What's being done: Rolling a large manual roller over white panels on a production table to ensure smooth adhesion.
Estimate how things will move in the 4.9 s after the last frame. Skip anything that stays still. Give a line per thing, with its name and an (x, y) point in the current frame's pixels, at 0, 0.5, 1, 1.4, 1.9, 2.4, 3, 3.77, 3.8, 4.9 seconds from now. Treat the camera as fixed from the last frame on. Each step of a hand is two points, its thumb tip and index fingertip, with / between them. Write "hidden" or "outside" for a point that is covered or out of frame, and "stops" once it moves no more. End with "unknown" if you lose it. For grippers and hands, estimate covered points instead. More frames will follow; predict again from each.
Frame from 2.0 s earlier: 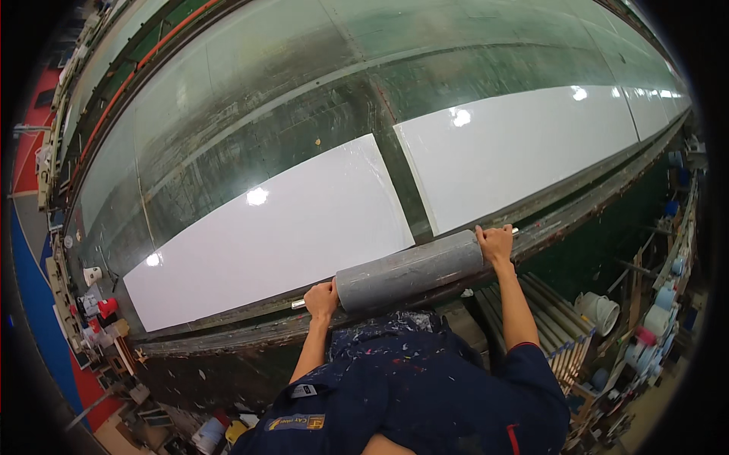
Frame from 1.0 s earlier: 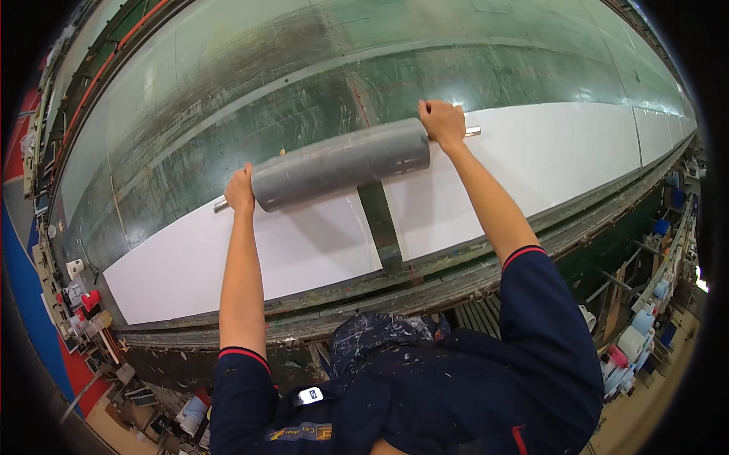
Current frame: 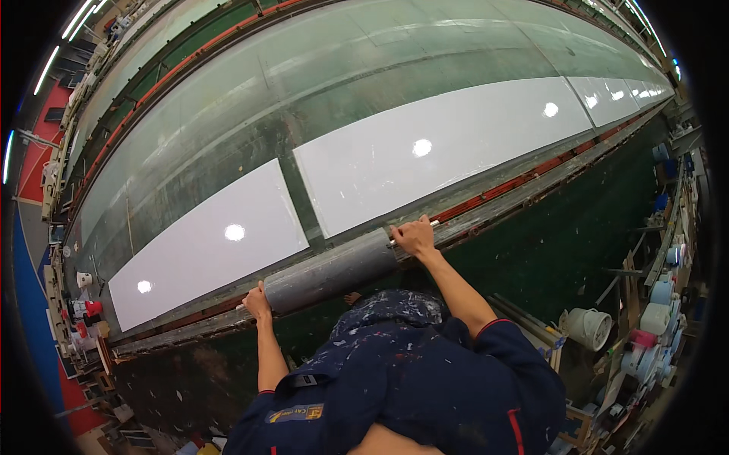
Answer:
large gray roller with metal handles: (330, 273) (418, 227) (377, 139) (366, 130) (405, 202) (413, 230) (496, 204) (436, 106) (435, 107) (484, 196)
left hand: (262, 280)/(262, 293) (341, 242)/(337, 256) (299, 144)/(297, 157) (295, 137)/(293, 151) (332, 217)/(326, 231) (343, 247)/(337, 256) (434, 217)/(429, 230) (366, 104)/(365, 116) (365, 104)/(364, 116) (424, 212)/(417, 224)
right hand: (393, 224)/(403, 233) (469, 178)/(479, 190) (421, 93)/(428, 102) (412, 86)/(417, 95) (457, 160)/(464, 171) (468, 191)/(475, 199) (528, 166)/(535, 178) (470, 68)/(474, 78) (469, 68)/(473, 78) (522, 161)/(525, 170)

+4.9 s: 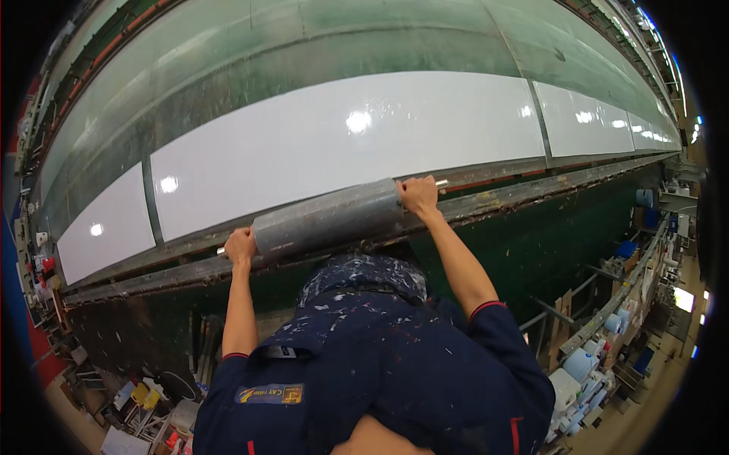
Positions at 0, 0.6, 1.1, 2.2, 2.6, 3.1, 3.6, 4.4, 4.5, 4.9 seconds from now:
large gray roller with metal handles: (328, 218) (430, 205) (417, 117) (413, 176) (415, 196) (484, 189) (502, 136) (487, 111) (493, 130) (509, 181)
left hand: (253, 226)/(249, 235) (353, 206)/(345, 222) (319, 107)/(323, 122) (337, 187)/(328, 195) (338, 203)/(329, 208) (418, 191)/(406, 199) (437, 116)/(432, 130) (429, 100)/(421, 121) (436, 122)/(428, 140) (453, 178)/(443, 190)
right hand: (399, 183)/(406, 192) (483, 176)/(489, 188) (478, 87)/(481, 99) (472, 163)/(472, 164) (473, 175)/(476, 183) (523, 169)/(524, 176) (536, 111)/(536, 121) (528, 90)/(527, 99) (534, 107)/(534, 117) (552, 159)/(550, 166)

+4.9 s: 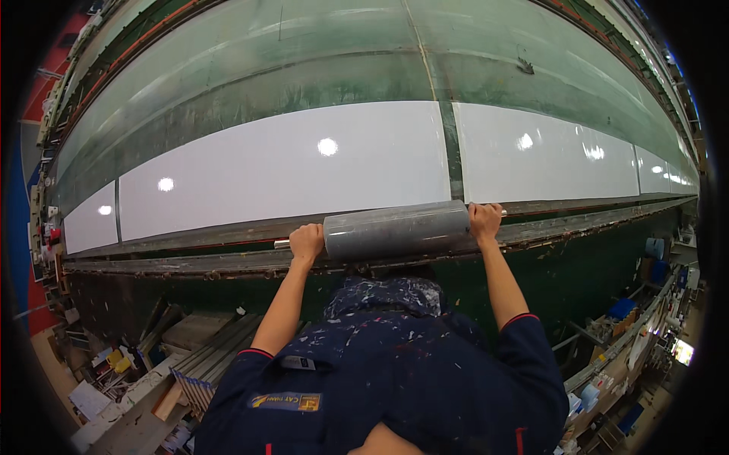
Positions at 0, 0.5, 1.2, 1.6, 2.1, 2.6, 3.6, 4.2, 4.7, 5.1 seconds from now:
large gray roller with metal handles: (396, 230) (411, 235) (480, 185) (466, 112) (468, 137) (473, 212) (515, 220) (544, 163) (520, 109) (528, 156)
left hand: (319, 224)/(314, 235) (336, 222)/(327, 236) (408, 162)/(404, 174) (393, 78)/(391, 90) (397, 121)/(393, 140) (404, 197)/(394, 210) (456, 213)/(444, 225) (490, 136)/(487, 148) (468, 87)/(461, 94) (474, 157)/(469, 161)
right hand: (472, 203)/(474, 213) (484, 211)/(488, 223) (534, 161)/(534, 171) (518, 90)/(519, 100) (517, 125)/(522, 137) (524, 197)/(531, 204) (557, 203)/(558, 212) (574, 146)/(574, 155) (555, 96)/(554, 104) (563, 144)/(563, 154)

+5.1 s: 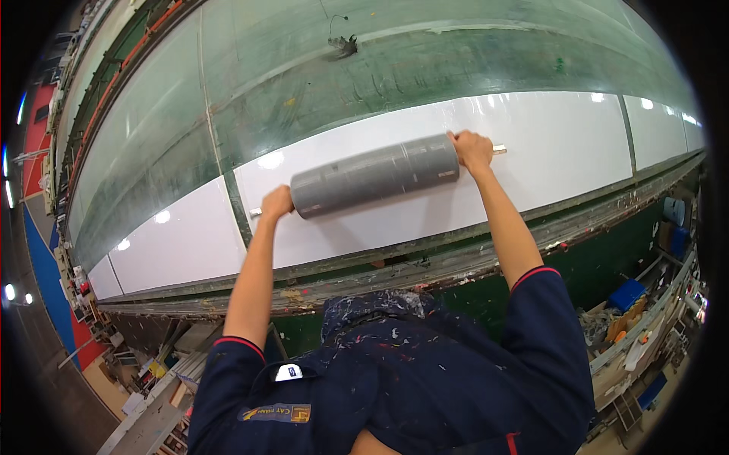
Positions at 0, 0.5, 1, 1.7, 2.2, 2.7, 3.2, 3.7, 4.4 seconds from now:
large gray roller with metal handles: (375, 175) (399, 250) (415, 248) (496, 170) (467, 87) (489, 173) (496, 223) (509, 226) (561, 143)
left hand: (294, 202)/(289, 208) (323, 250)/(318, 257) (336, 253)/(330, 257) (406, 157)/(408, 170) (367, 65)/(373, 81) (405, 173)/(401, 187) (419, 228)/(413, 232) (438, 225)/(429, 239) (492, 123)/(489, 136)
right hand: (449, 133)/(460, 145) (473, 216)/(480, 227) (489, 221)/(495, 228) (555, 125)/(556, 137) (521, 50)/(523, 60) (546, 147)/(551, 152) (551, 199)/(553, 200) (563, 203)/(563, 210) (593, 109)/(594, 122)

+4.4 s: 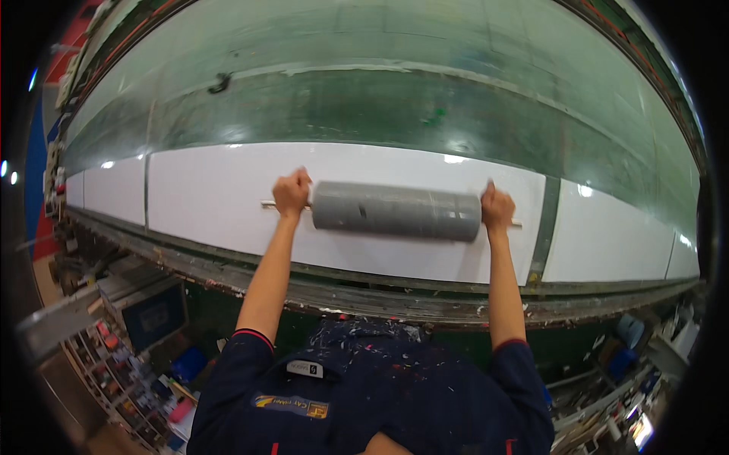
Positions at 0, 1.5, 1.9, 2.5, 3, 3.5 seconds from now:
large gray roller with metal handles: (396, 212) (379, 277) (451, 286) (515, 248) (521, 160) (513, 220)
left hand: (301, 172)/(302, 183) (305, 261)/(298, 259) (371, 274)/(364, 272) (446, 210)/(440, 222) (441, 96)/(438, 114) (441, 185)/(429, 193)
right hand: (485, 183)/(485, 200) (460, 277)/(461, 284) (520, 279)/(518, 287) (575, 225)/(572, 233) (580, 144)/(577, 151) (563, 222)/(566, 221)

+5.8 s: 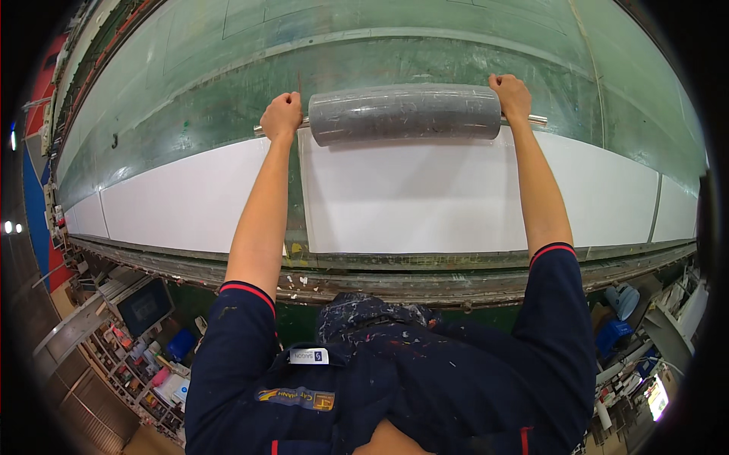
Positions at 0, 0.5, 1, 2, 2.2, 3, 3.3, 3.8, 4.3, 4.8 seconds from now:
large gray roller with metal handles: (404, 113) (412, 203) (411, 261) (500, 246) (508, 193) (501, 162) (492, 226) (483, 263) (557, 264) (585, 204)
left hand: (292, 94)/(293, 106) (313, 197)/(309, 210) (319, 245)/(315, 248) (409, 215)/(403, 227) (406, 148)/(402, 164) (411, 131)/(397, 146) (411, 209)/(398, 218) (405, 250)/(395, 250) (504, 249)/(491, 257) (536, 166)/(526, 176)
right hand: (493, 76)/(498, 87) (501, 175)/(506, 184) (495, 240)/(498, 246) (572, 220)/(570, 232) (583, 164)/(577, 175) (565, 146)/(565, 153) (557, 215)/(557, 218) (548, 254)/(548, 259) (599, 253)/(596, 261) (624, 184)/(622, 195)

